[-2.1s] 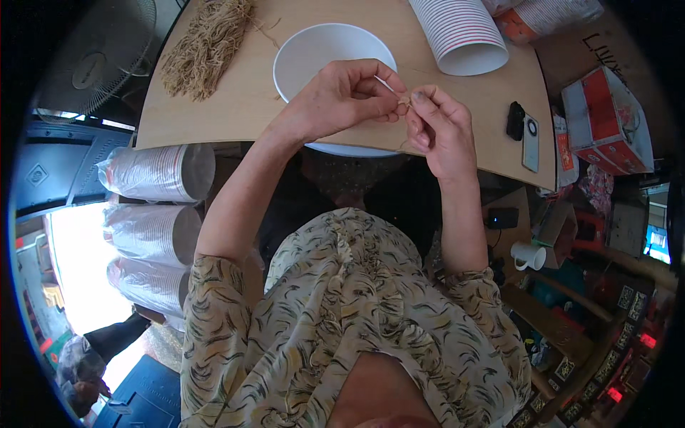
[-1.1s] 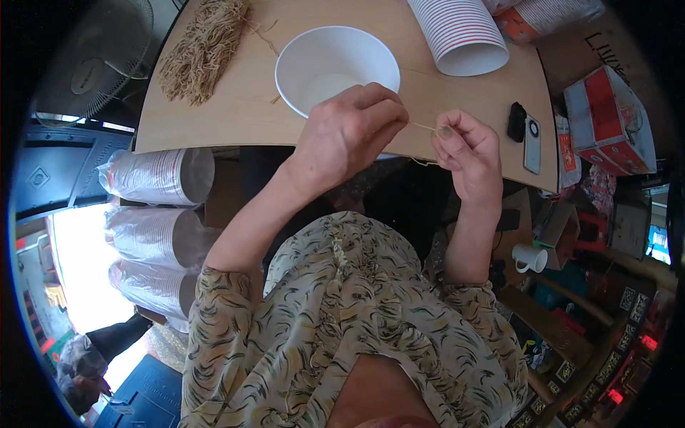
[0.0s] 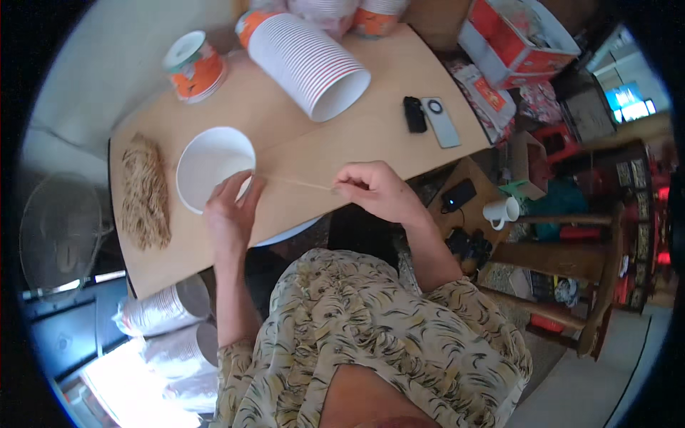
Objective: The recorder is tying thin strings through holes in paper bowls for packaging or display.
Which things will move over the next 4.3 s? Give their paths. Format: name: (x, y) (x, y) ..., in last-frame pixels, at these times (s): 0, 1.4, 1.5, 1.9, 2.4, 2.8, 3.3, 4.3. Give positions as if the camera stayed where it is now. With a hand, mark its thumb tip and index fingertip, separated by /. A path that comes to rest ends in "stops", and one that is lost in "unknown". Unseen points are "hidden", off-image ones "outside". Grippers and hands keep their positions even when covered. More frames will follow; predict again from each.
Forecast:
orange paper bowl with white inside: (216, 169) (216, 169) (216, 169) (216, 169) (216, 169) (216, 169) (216, 169) (228, 197)
thin tan string: (298, 182) (268, 196) (270, 190) (289, 157) (249, 179) (249, 226) (282, 251) (244, 168)
left hand: (256, 190)/(247, 173) (264, 223)/(266, 224) (258, 225)/(261, 226) (245, 226)/(245, 224) (251, 221)/(252, 222) (260, 241)/(256, 242) (279, 264)/(273, 256) (198, 197)/(196, 187)
right hand: (337, 188)/(336, 187) (267, 168)/(258, 167) (274, 161)/(265, 159) (300, 149)/(292, 150) (285, 148)/(282, 134) (272, 235)/(264, 222) (291, 251)/(287, 244) (287, 128)/(279, 115)

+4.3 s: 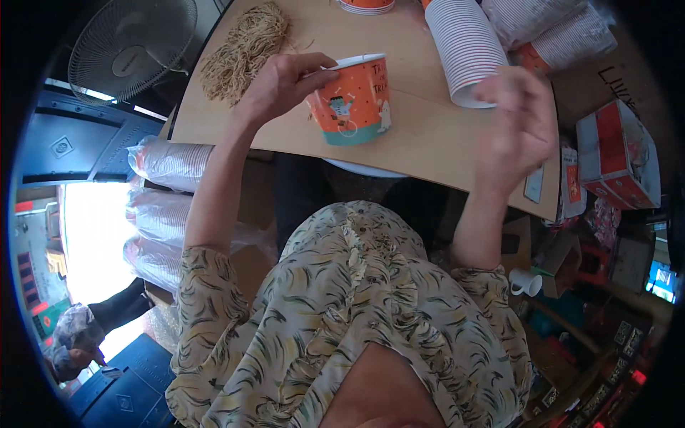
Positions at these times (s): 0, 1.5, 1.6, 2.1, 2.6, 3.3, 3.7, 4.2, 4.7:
orange paper bowl with white inside: (351, 100) (362, 106) (366, 106) (375, 109) (373, 101) (370, 94) (365, 86) stops
thin tan string: (439, 80) (493, 71) (500, 59) (419, 90) (389, 99) (389, 105) (391, 116) (388, 121) (396, 78)
left hand: (331, 77)/(332, 68) (335, 85)/(345, 78) (341, 88)/(352, 82) (370, 91)/(372, 87) (363, 92)/(369, 81) (366, 101)/(373, 92) (378, 122)/(383, 114) (380, 127)/(382, 124) (378, 125)/(385, 119)
right hand: (504, 84)/(500, 72) (548, 89)/(542, 79) (550, 68)/(545, 58) (430, 90)/(430, 88) (389, 111)/(396, 114) (385, 109)/(391, 111) (389, 121)/(393, 120) (388, 127)/(391, 126) (407, 126)/(410, 118)

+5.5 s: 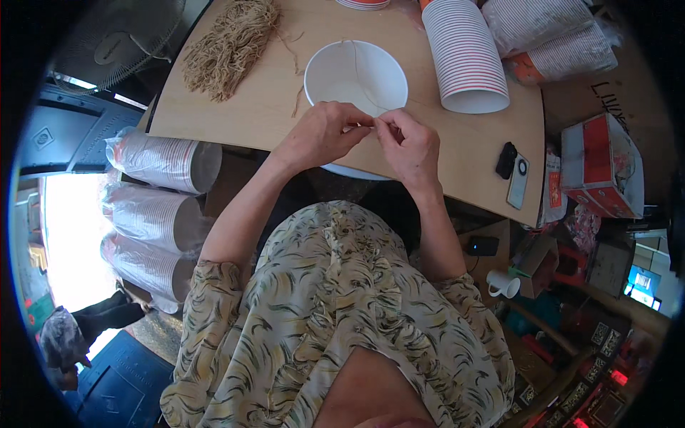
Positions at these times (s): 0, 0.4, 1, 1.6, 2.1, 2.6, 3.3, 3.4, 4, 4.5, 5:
orange paper bowl with white inside: (355, 86) (354, 89) (358, 95) (381, 89) (368, 94) (370, 93) (357, 92) (357, 92) (357, 92) (357, 92) (375, 113)
thin tan string: (374, 124) (384, 116) (372, 114) (359, 135) (371, 115) (371, 112) (364, 109) (360, 111) (352, 114) (366, 105) (349, 111)
left hand: (365, 130)/(370, 123) (359, 131)/(361, 118) (368, 144)/(360, 124) (354, 141)/(358, 131) (352, 146)/(358, 126) (361, 138)/(360, 129) (346, 116)/(349, 109) (344, 117)/(347, 109) (337, 116)/(340, 110) (345, 110)/(342, 107) (357, 85)/(358, 90)
right hand: (378, 122)/(384, 123) (399, 101)/(405, 101) (384, 103)/(384, 100) (362, 111)/(368, 111) (374, 96)/(376, 100) (384, 94)/(379, 97) (374, 120)/(367, 114) (373, 120)/(363, 115) (362, 134)/(355, 130) (376, 103)/(375, 101) (361, 124)/(358, 118)

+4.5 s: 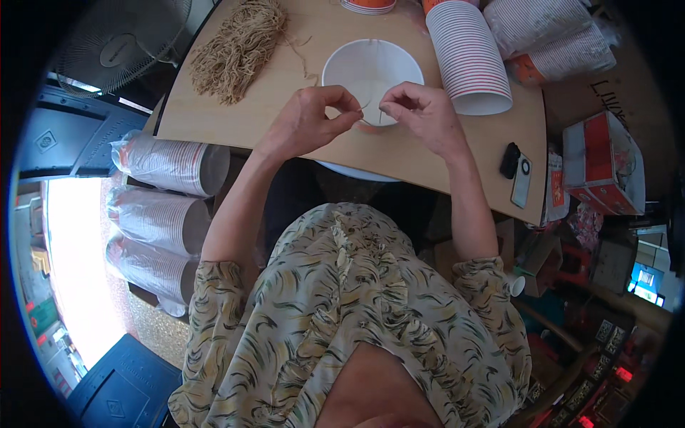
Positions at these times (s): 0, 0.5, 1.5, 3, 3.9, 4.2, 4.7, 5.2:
orange paper bowl with white inside: (372, 85) (393, 117) (380, 129) (390, 117) (382, 117) (383, 118) (371, 112) (370, 114)
thin tan string: (377, 109) (362, 115) (383, 109) (386, 102) (378, 103) (380, 104) (372, 105) (385, 102)
left hand: (357, 114)/(354, 111) (370, 89)/(370, 94) (380, 101)/(389, 106) (372, 105)/(374, 105) (364, 109)/(366, 104) (367, 111)/(368, 103) (362, 112)/(364, 104) (367, 107)/(366, 101)
right hand: (386, 107)/(386, 105) (373, 127)/(371, 121) (398, 98)/(395, 98) (402, 100)/(398, 100) (393, 92)/(389, 93) (387, 90)/(381, 94) (376, 100)/(372, 105) (400, 96)/(400, 78)

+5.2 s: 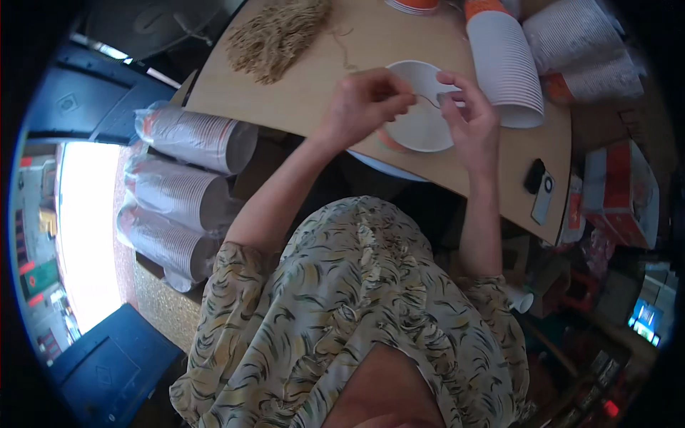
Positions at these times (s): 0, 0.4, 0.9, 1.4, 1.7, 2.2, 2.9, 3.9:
orange paper bowl with white inside: (418, 107) (426, 118) stops
thin tan string: (426, 100) (423, 109) (426, 112) stops
left hand: (408, 102)/(407, 96) (412, 106)/(415, 100) (418, 111)/(421, 106) (421, 121)/(423, 115) (422, 121)/(425, 117) (421, 124)/(424, 119) (421, 123)/(420, 118) (416, 119)/(420, 105)
right hand: (441, 96)/(443, 79) (425, 125)/(431, 113) (430, 122)/(437, 116) (433, 117)/(430, 116) (439, 120)/(432, 118) (436, 117)/(431, 110) (431, 123)/(429, 122) (438, 114)/(433, 115)

